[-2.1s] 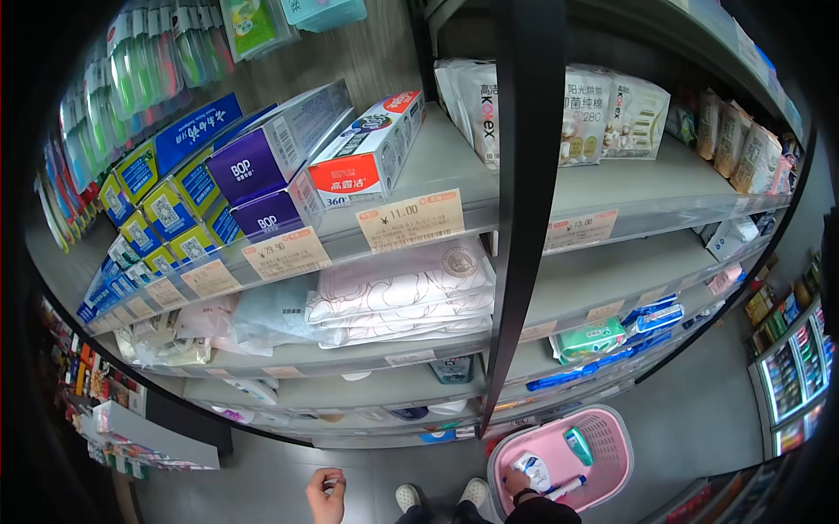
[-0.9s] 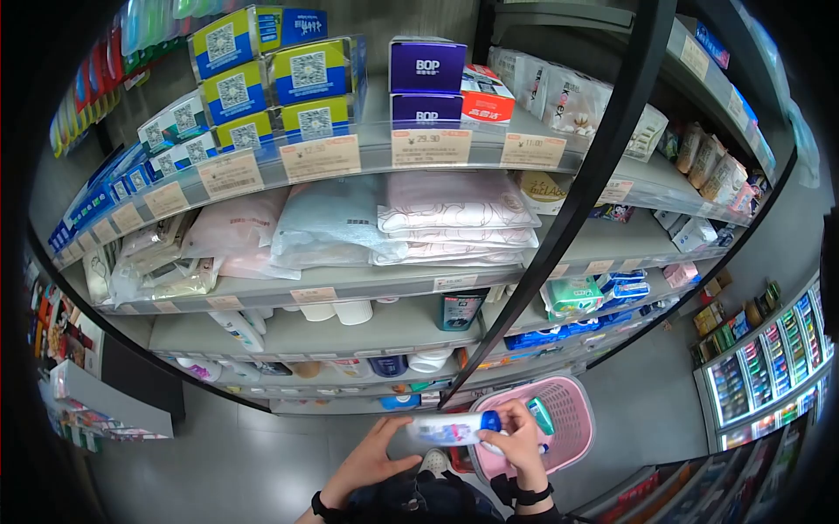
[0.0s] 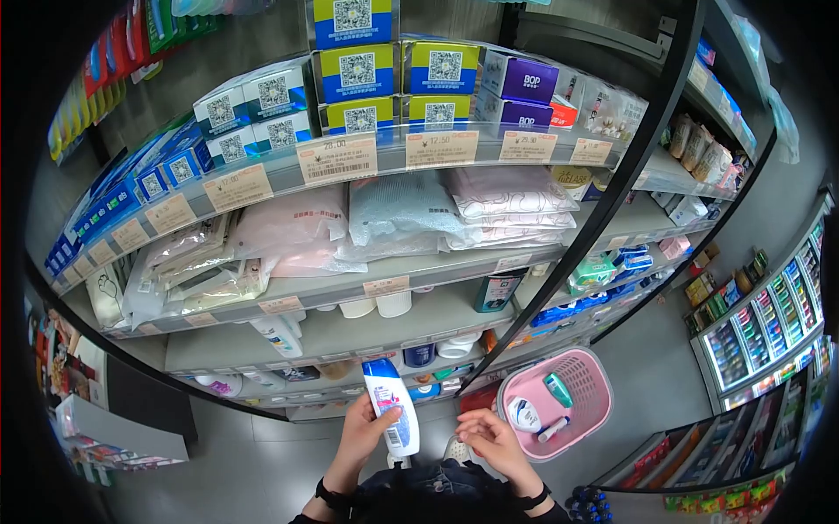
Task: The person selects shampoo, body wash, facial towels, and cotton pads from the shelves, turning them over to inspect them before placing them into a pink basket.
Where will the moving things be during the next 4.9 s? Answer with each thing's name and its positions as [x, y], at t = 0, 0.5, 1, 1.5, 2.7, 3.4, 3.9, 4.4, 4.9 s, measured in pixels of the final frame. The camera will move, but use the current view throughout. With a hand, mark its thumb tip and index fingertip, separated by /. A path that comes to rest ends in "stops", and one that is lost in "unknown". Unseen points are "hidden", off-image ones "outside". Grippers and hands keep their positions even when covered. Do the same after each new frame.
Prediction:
white and pink shampoo bottle with blue cap: [391, 407] [374, 409] [398, 413] [449, 320] [427, 298] stops
left hand: [400, 412]/[397, 396] [362, 403]/[391, 390] [385, 403]/[415, 387] [380, 422]/[387, 404] [397, 374]/[387, 338] [414, 372]/[391, 328] stops
right hand: [463, 438]/[461, 419] [451, 442]/[448, 425] [414, 439]/[409, 413] [434, 342]/[448, 312] [537, 408]/[543, 399] [516, 427]/[534, 417] [512, 436]/[521, 426] [515, 439]/[518, 434] [506, 436]/[507, 438]

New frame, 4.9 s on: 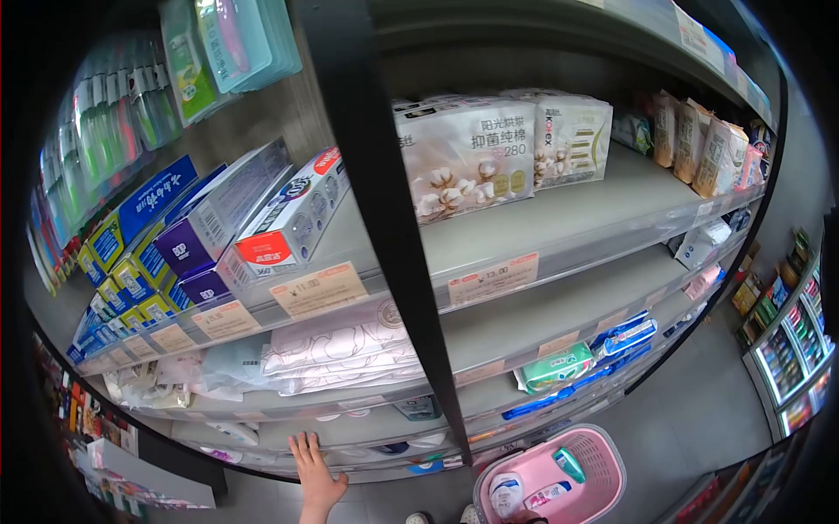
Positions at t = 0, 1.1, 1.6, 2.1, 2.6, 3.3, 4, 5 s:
white Dove bottle with blue pump: [506, 494] [509, 499] [368, 512] [286, 518] [205, 466] [172, 423] hidden hidden
left hand: [342, 475]/[312, 437] [331, 481]/[314, 449] outside/[354, 481] outside/[275, 486] [216, 487]/[184, 459] [174, 421]/[146, 409] [180, 403]/[164, 397] [273, 493]/[277, 495]
right hand: [499, 518]/[503, 520] [519, 502]/[533, 497] [375, 521]/[385, 509] [254, 511]/[259, 500] outside/[262, 522] outside outside [548, 492]/[575, 488]

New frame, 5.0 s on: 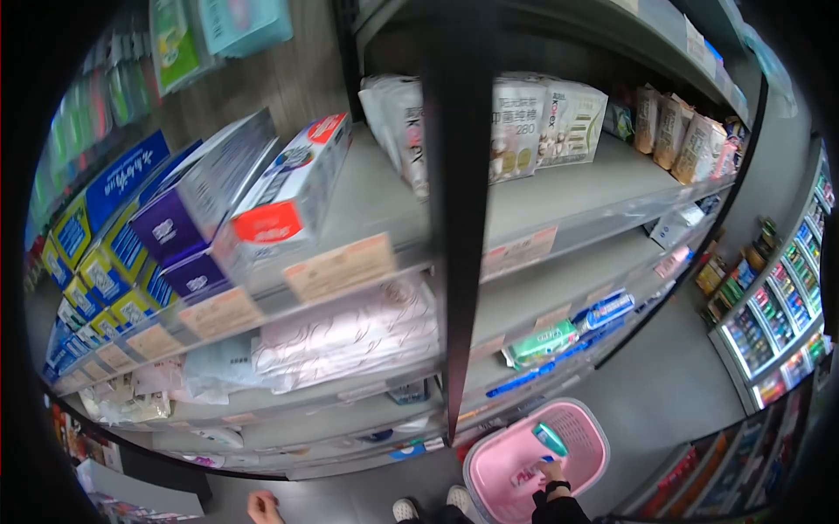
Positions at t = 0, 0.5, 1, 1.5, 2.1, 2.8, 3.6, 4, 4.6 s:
white and pink shampoo bottle with blue cap: [531, 472] [525, 463] [519, 455] [432, 485] [314, 479] [334, 407] stops

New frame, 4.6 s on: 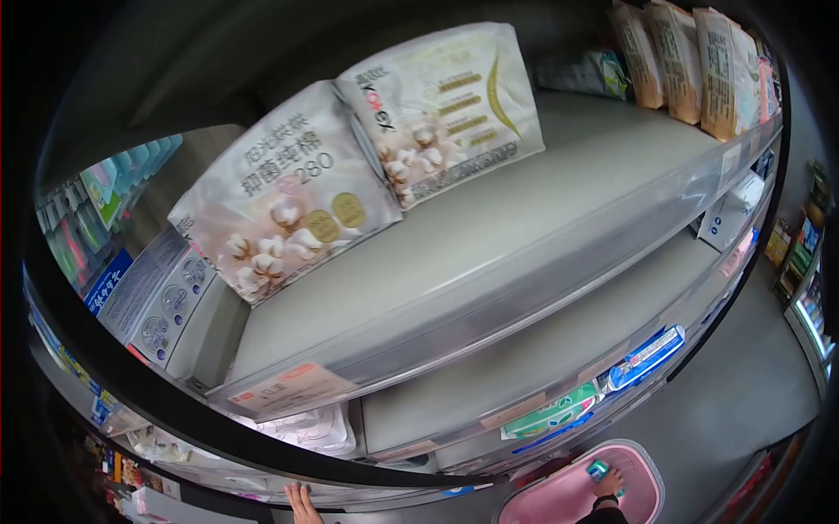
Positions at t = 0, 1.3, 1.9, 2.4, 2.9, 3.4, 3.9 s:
green shampoo bottle: [600, 473] outside outside outside outside outside outside
left hand: [337, 523]/[304, 486] outside/[315, 518] outside outside outside outside outside
right hand: [595, 489]/[613, 472] outside outside outside outside outside outside

